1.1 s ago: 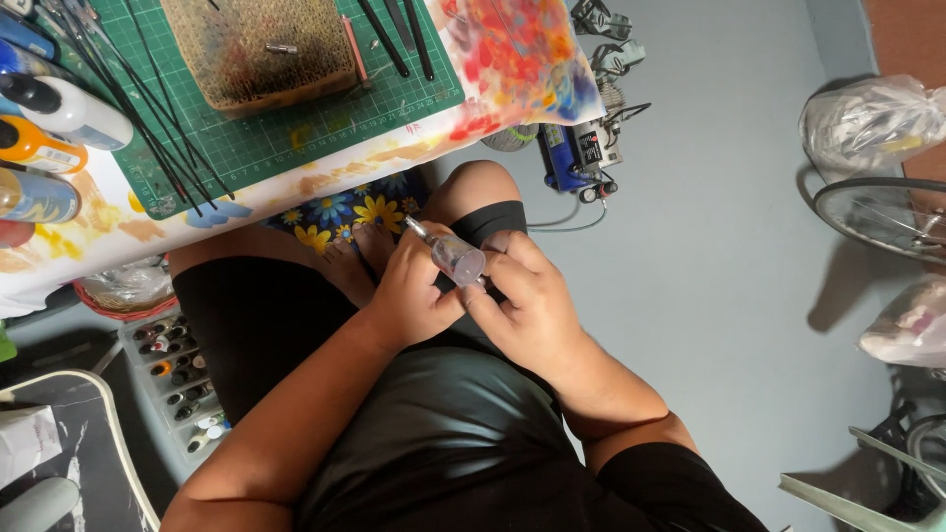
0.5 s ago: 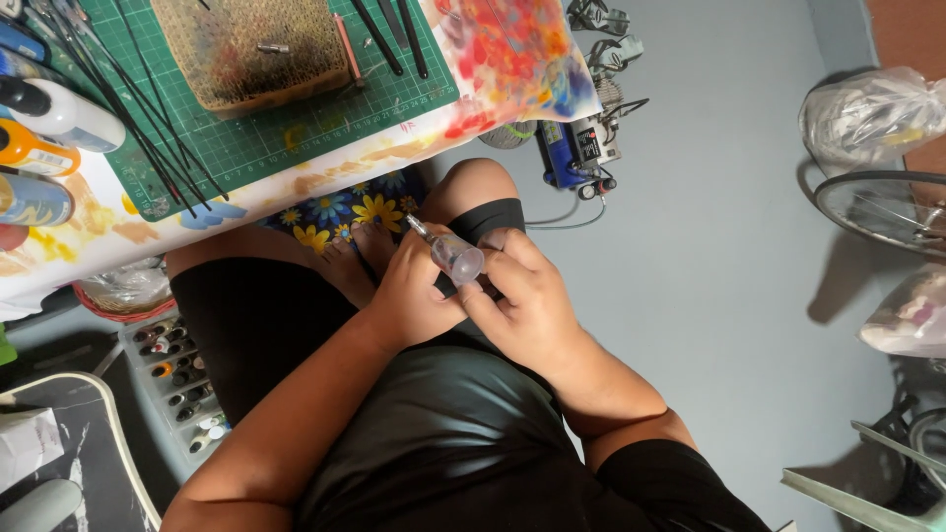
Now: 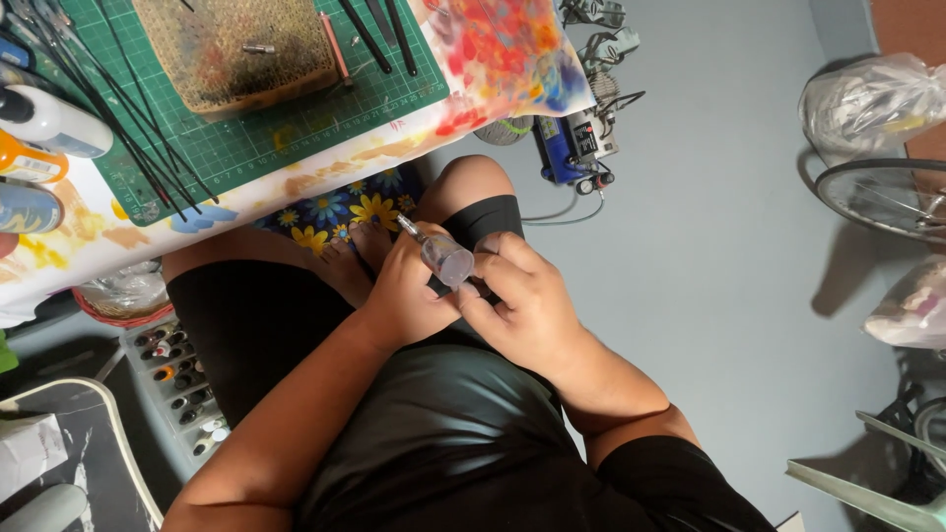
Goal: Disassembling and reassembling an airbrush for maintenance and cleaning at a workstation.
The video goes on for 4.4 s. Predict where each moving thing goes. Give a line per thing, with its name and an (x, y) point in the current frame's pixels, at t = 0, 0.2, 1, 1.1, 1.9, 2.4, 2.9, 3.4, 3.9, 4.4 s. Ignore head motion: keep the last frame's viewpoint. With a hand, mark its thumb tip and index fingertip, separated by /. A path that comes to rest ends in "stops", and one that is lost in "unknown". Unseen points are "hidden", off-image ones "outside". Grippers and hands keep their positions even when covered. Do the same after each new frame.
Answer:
airbrush with clear paint cup: (438, 253) (440, 253) (440, 254) (440, 254) (441, 256) (440, 267) (448, 267) (458, 262) (460, 256) (457, 251)
small metal airbrush part: hidden hidden hidden hidden hidden (520, 260) (499, 276) hidden hidden hidden
left hand: (470, 275)/(458, 262) (472, 277)/(459, 264) (475, 279)/(458, 269) (475, 279)/(458, 269) (477, 280)/(458, 274) (483, 299)/(459, 279) (488, 301)/(465, 285) (489, 304)/(475, 288) (491, 298)/(476, 279) (486, 293)/(470, 277)
right hand: (461, 278)/(464, 272) (462, 274)/(463, 271) (463, 274)/(459, 264) (461, 275)/(458, 269) (473, 273)/(468, 267) (522, 255)/(503, 263) (498, 275)/(492, 260) (472, 290)/(479, 277) (471, 283)/(477, 274) (469, 281)/(469, 270)

